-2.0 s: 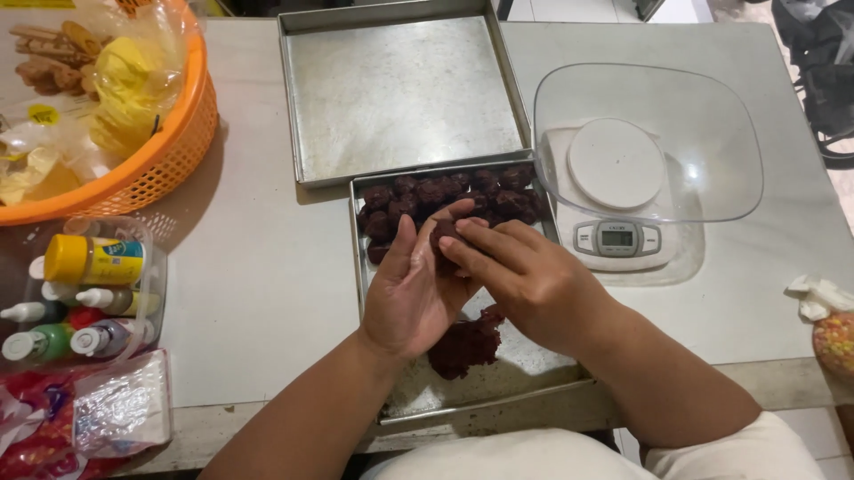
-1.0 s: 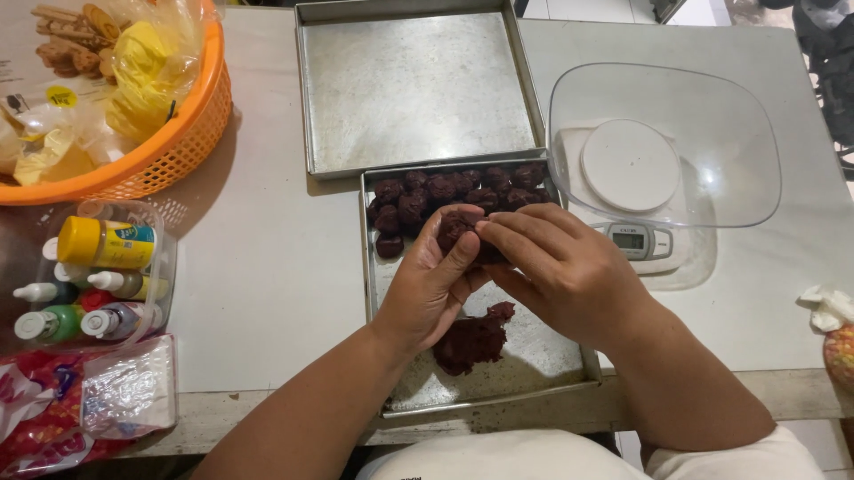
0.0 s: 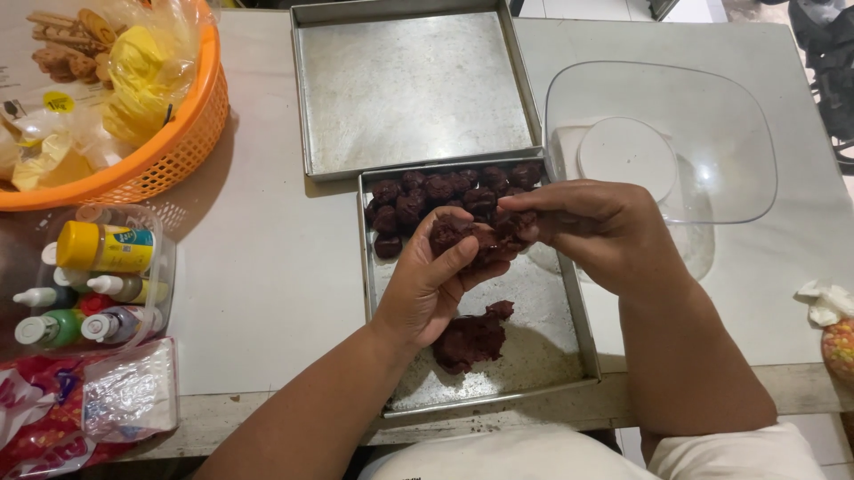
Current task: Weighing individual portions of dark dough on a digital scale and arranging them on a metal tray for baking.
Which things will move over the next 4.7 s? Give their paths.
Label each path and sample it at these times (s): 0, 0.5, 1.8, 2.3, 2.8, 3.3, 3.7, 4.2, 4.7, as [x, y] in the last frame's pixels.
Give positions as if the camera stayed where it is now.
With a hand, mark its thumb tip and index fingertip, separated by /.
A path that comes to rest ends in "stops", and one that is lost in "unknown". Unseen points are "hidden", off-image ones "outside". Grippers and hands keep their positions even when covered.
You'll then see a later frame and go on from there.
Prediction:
small dark dough portion: hidden hidden [712, 116] [649, 154] [626, 167] stops
right hand: [524, 233]/[510, 201] [498, 265]/[491, 221] [693, 139]/[706, 86] [665, 153]/[649, 143] [651, 142]/[643, 127] outside outside [850, 96]/[842, 76] [673, 160]/[634, 137]

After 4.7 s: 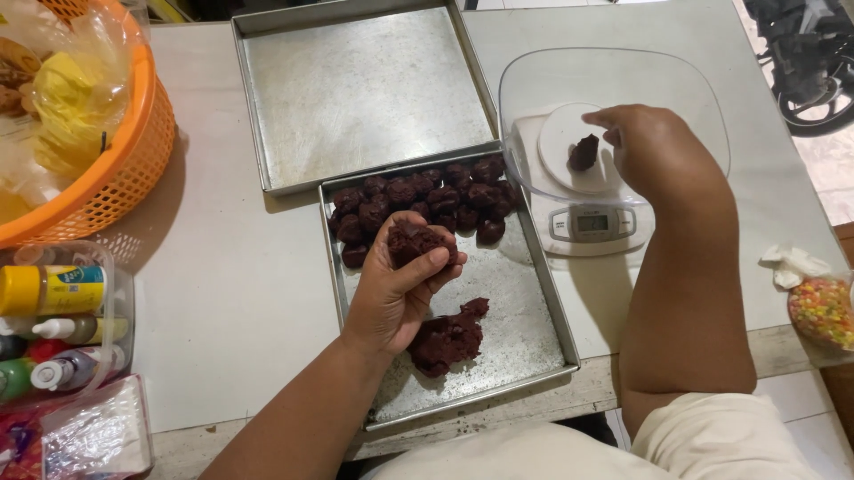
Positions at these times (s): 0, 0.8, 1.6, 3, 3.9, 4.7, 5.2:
large handful of dark dough: [419, 245] [419, 245] [418, 245] [418, 246] [417, 244] [400, 237] [400, 236]
left hand: [443, 256]/[420, 227] [443, 255]/[420, 226] [442, 256]/[419, 228] [443, 255]/[420, 228] [442, 255]/[419, 227] [421, 238]/[399, 216] [423, 239]/[400, 218]
right hand: [630, 142]/[591, 122] [614, 134]/[588, 131] [690, 87]/[694, 62] [654, 111]/[630, 107] [612, 147]/[589, 149] [454, 336]/[441, 339] [460, 354]/[442, 357]

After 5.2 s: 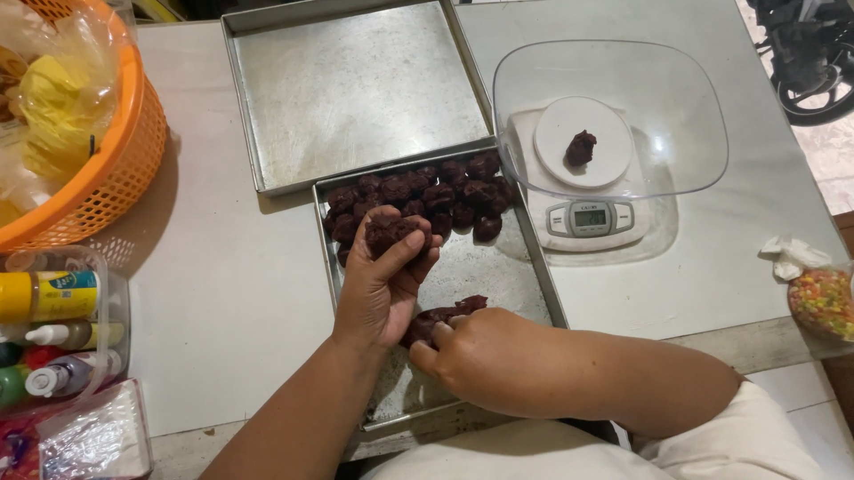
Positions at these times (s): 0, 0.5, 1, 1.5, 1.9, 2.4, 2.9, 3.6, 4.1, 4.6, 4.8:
large handful of dark dough: [396, 236] [397, 236] [372, 226] [360, 221] [366, 223] [379, 225] [404, 234] [423, 231] [418, 238] stops
small dark dough portion: [579, 149] [579, 149] [582, 145] [519, 165] [455, 242] [463, 248] stops
left hand: [420, 238]/[396, 217] [420, 239]/[396, 216] [398, 230]/[372, 206] [381, 219]/[354, 200] [384, 219]/[361, 199] [395, 223]/[373, 202] [391, 221]/[403, 208] [410, 227]/[416, 203] [428, 230]/[427, 199] [426, 235]/[428, 211] [418, 231]/[421, 208]
right hand: [459, 354]/[441, 357] [621, 133]/[592, 115] [580, 164]/[576, 151] [519, 192]/[509, 162] [460, 252]/[439, 234] [474, 258]/[455, 246] [434, 242]/[421, 219] [452, 211]/[427, 204] [434, 255]/[422, 227] [460, 241]/[443, 215] [475, 226]/[459, 199]

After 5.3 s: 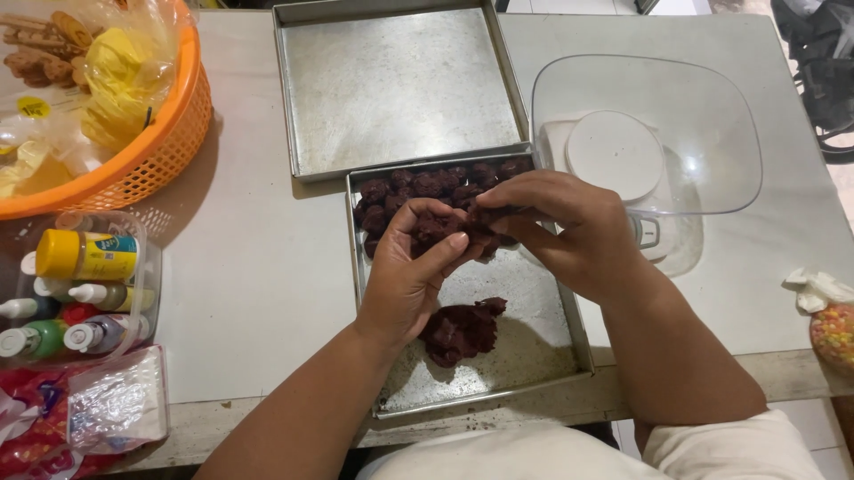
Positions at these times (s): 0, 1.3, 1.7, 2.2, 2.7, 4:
small dark dough portion: [491, 216] [577, 172] [641, 133] [668, 133] [630, 156] [618, 177]
right hand: [498, 220]/[485, 192] [593, 155]/[565, 144] [653, 135]/[630, 100] [641, 136]/[640, 123] [618, 170]/[618, 158] [708, 126]/[709, 114]

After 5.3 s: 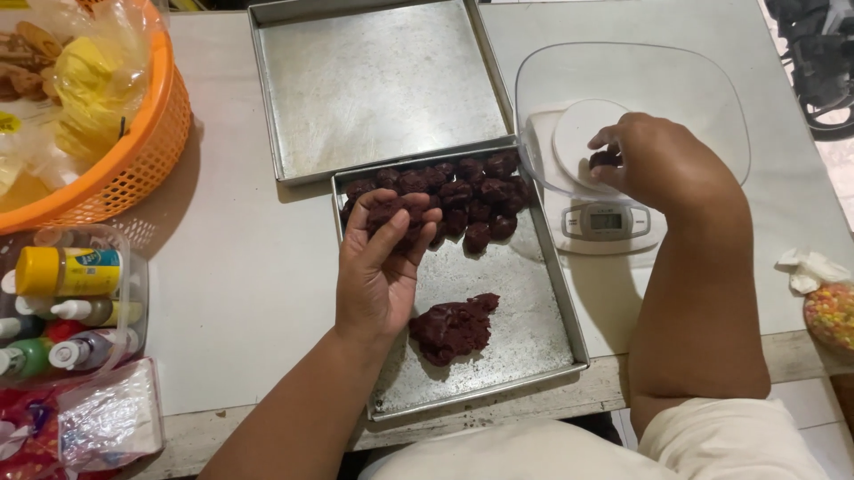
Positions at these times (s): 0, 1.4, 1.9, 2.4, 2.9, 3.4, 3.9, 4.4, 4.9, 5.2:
large handful of dark dough: [395, 219] [445, 226] [445, 224] [437, 227] [432, 225] [438, 227] [437, 227] [439, 230] [439, 230] [451, 232]
small dark dough portion: hidden hidden [476, 225] [486, 200] [606, 124] [655, 117] [608, 166] stops
left hand: [405, 217]/[392, 199] [441, 224]/[440, 188] [448, 224]/[448, 195] [425, 220]/[438, 194] [422, 221]/[431, 197] [427, 223]/[435, 198] [427, 223]/[435, 201] [429, 225]/[437, 202] [428, 226]/[436, 203] [443, 234]/[450, 204]
right hand: [598, 167]/[599, 148] [447, 249]/[434, 203] [462, 234]/[450, 214] [494, 200]/[480, 170] [651, 113]/[604, 94] [636, 119]/[644, 106] [640, 123]/[649, 93] [712, 95]/[721, 69] [711, 101]/[709, 84] [664, 117]/[663, 108]

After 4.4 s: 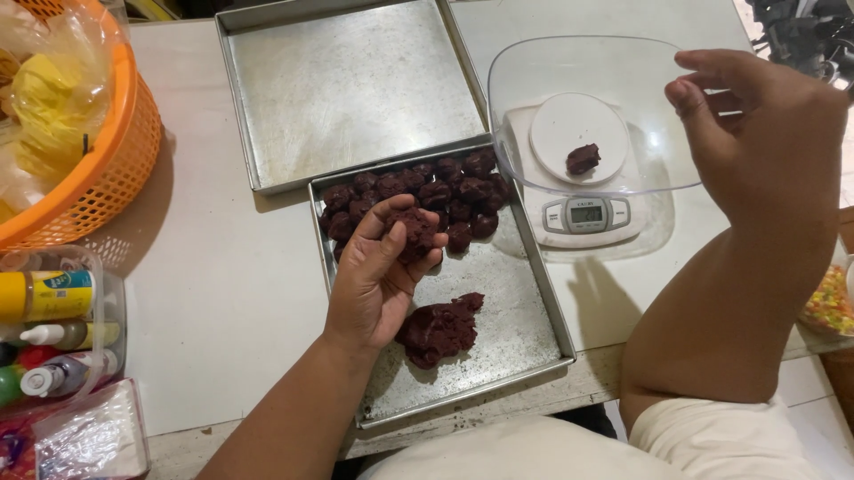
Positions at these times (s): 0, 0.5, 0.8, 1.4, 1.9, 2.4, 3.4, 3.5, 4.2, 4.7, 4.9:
left hand: [402, 227]/[410, 204] [401, 228]/[410, 205] [416, 236]/[423, 205] [422, 242]/[429, 213] [412, 234]/[422, 209] [411, 232]/[421, 207] [408, 231]/[416, 206] [405, 230]/[415, 206] [395, 222]/[408, 201] [426, 233]/[423, 212] [425, 227]/[422, 208]
right hand: [675, 84]/[682, 57] [675, 90]/[672, 72] [628, 108]/[627, 99] [447, 250]/[444, 236] [527, 168]/[527, 155] [613, 145]/[597, 136] [657, 106]/[656, 82] [655, 102]/[658, 82] [643, 130]/[640, 111] [438, 249]/[437, 227] [441, 233]/[441, 229]

